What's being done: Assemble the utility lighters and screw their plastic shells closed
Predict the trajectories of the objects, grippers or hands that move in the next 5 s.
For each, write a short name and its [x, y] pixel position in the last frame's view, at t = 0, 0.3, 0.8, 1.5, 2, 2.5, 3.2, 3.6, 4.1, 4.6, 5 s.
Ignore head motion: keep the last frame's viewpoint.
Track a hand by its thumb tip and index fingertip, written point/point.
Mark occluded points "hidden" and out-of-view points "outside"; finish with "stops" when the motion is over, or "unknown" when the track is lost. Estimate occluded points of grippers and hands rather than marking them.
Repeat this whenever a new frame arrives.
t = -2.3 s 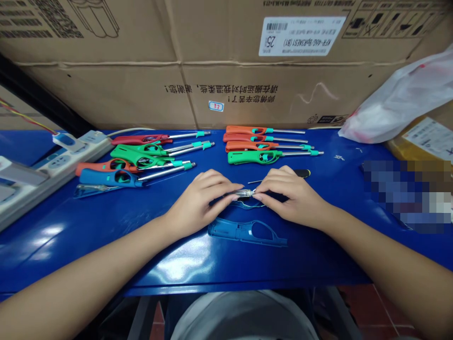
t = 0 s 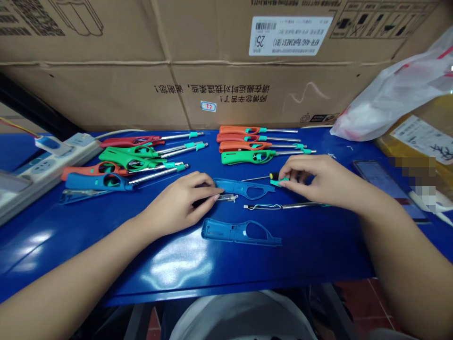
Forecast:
metal nozzle tube with wired igniter: [289, 206] [289, 206] [289, 206] [289, 206] [289, 206] [289, 206] [282, 199] [279, 201] [283, 194] [283, 184] [280, 198]
teal plastic trigger: [278, 181] [277, 177] [277, 176] [273, 181] [275, 194] [269, 185] [263, 185] stops
blue lighter shell half: [241, 232] [241, 232] [241, 232] [241, 233] [242, 222] [242, 222] [236, 210] stops
blue lighter shell half: [239, 188] [239, 188] [239, 188] [239, 188] [240, 186] [237, 178] stops
black and yellow screwdriver: [275, 177] [275, 177] [276, 170] [273, 163] [276, 165] stops
left hand: [216, 199]/[227, 194] [217, 199]/[227, 194] [220, 208]/[229, 200] [225, 242]/[228, 222] [224, 217]/[233, 193] [228, 225]/[235, 196] [230, 224]/[230, 206] [229, 223]/[229, 206] stops
right hand: [280, 182]/[280, 183] [277, 177]/[275, 178] [285, 168]/[273, 167] [281, 175]/[272, 174] [278, 197]/[274, 197] [270, 188]/[269, 186] [274, 205]/[271, 209] [278, 207]/[270, 210] [285, 198]/[283, 200] [283, 188]/[281, 187] [277, 202]/[277, 203]

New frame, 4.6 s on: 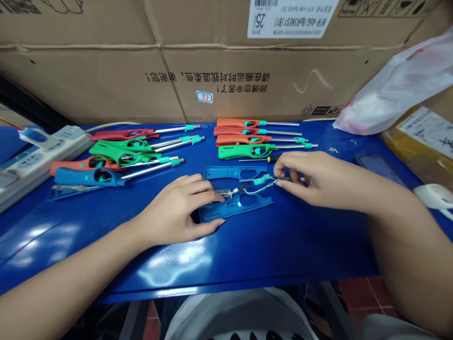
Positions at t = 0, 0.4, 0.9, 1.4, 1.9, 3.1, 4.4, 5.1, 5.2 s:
metal nozzle tube with wired igniter: [282, 179] [278, 195] [272, 194] [276, 200] [277, 196] [260, 195] [266, 200] [270, 200] [269, 200]
left hand: [221, 219]/[224, 204] [221, 220]/[226, 203] [226, 216]/[225, 205] [224, 209]/[227, 206] [223, 208]/[227, 202] [244, 194]/[251, 193] [252, 201]/[260, 201] [259, 204]/[265, 204] [259, 204]/[264, 204]
right hand: [282, 184]/[280, 183] [275, 198]/[275, 200] [271, 198]/[272, 198] [277, 203]/[276, 208] [277, 200]/[274, 204] [262, 196]/[260, 209] [269, 201]/[267, 200] [275, 202]/[268, 204] [276, 202]/[268, 205]

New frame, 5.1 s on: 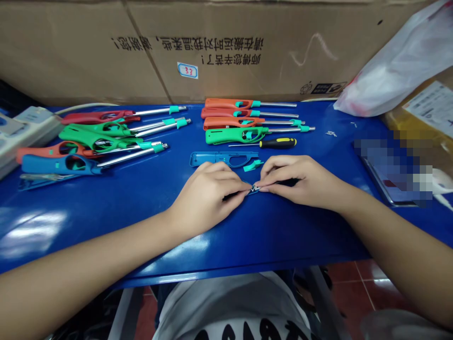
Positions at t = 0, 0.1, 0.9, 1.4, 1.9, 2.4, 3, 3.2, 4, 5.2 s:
left hand: [247, 192]/[253, 192] [246, 192]/[253, 192] [224, 209]/[222, 196] [218, 200]/[223, 197] [219, 195]/[226, 191] [223, 201]/[227, 200] [220, 207]/[235, 201] [220, 208]/[234, 202] [219, 197]/[226, 191] [226, 206]/[231, 198]
right hand: [263, 190]/[256, 192] [264, 190]/[256, 193] [262, 192]/[264, 198] [260, 192]/[258, 193] [260, 191]/[259, 193] [261, 191]/[259, 194] [262, 189]/[257, 193] [261, 190]/[257, 192] [261, 200]/[249, 195] [248, 200]/[253, 195]

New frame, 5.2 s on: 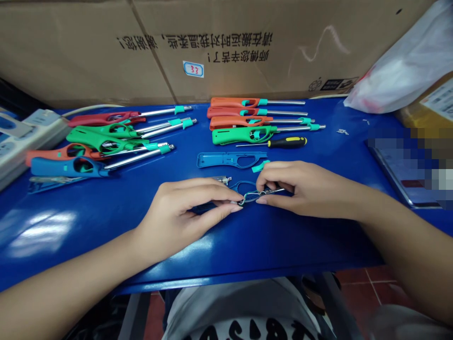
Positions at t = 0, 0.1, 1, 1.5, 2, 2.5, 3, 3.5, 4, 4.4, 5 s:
metal nozzle tube with wired igniter: [275, 191] [276, 190] [276, 191] [276, 191] [277, 190] [279, 191] [282, 191] [283, 191] [282, 190] [279, 192] [260, 197]
teal plastic trigger: [260, 166] [260, 166] [260, 166] [260, 166] [260, 166] [261, 166] [265, 166] [263, 167] [257, 173] [258, 175] [252, 184]
left hand: [238, 210]/[243, 201] [238, 211]/[244, 205] [228, 198]/[238, 194] [229, 197]/[239, 193] [230, 202]/[240, 195] [229, 197]/[239, 192] stops
right hand: [260, 202]/[264, 197] [254, 198]/[264, 197] [256, 202]/[263, 196] [261, 196]/[264, 196] [262, 199]/[264, 196] [271, 175]/[262, 168] [262, 171]/[265, 169] [262, 172]/[262, 155] [256, 168]/[258, 169] [254, 184]/[265, 175] [251, 193]/[245, 183]

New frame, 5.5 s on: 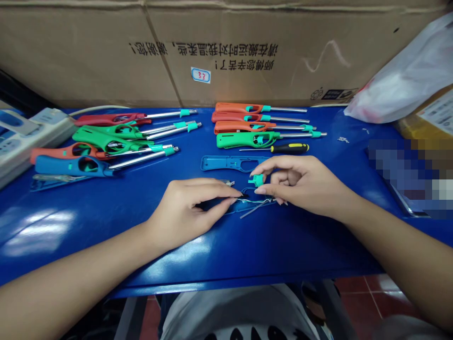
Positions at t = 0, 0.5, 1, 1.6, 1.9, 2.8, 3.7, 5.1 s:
metal nozzle tube with wired igniter: [270, 200] [280, 195] [279, 195] hidden hidden [291, 200] [283, 201] [276, 195]
teal plastic trigger: [257, 179] [252, 194] [250, 195] [254, 193] [256, 195] [256, 196] [250, 196] [249, 194]
blue lighter shell half: [238, 205] [238, 205] [238, 205] [238, 205] [238, 205] [238, 205] [238, 205] [246, 189]
left hand: [233, 200]/[243, 198] [233, 197]/[242, 198] [233, 199]/[242, 199] [240, 209]/[250, 194] [240, 210]/[255, 197] [236, 213]/[251, 199] [228, 212]/[257, 201] [231, 210]/[245, 203]
right hand: [254, 193]/[250, 180] [253, 204]/[244, 190] [251, 203]/[241, 195] [254, 201]/[251, 194] [255, 202]/[256, 196] [272, 200]/[272, 209] [265, 193]/[275, 195] [266, 205]/[260, 200]

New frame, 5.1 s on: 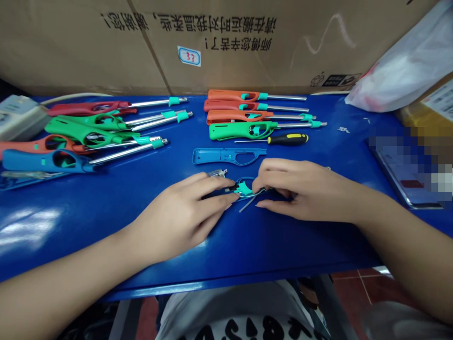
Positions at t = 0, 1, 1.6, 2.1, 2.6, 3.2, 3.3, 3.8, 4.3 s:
clear lighter fuel tank: [216, 175] [219, 184] [220, 193] [223, 196] [224, 196] stops
blue lighter shell half: [241, 184] [230, 185] stops
left hand: [224, 207]/[240, 199] [219, 187]/[219, 190] [220, 186]/[213, 209] [222, 190]/[217, 211] [223, 190]/[216, 212] [225, 189]/[214, 212] [225, 190]/[214, 213] [225, 192]/[217, 213] [226, 192]/[219, 213]
right hand: [262, 201]/[256, 196] [250, 194]/[248, 195] [250, 192]/[249, 195] [249, 197]/[247, 199] [250, 193]/[250, 200] [249, 193]/[247, 199] stops

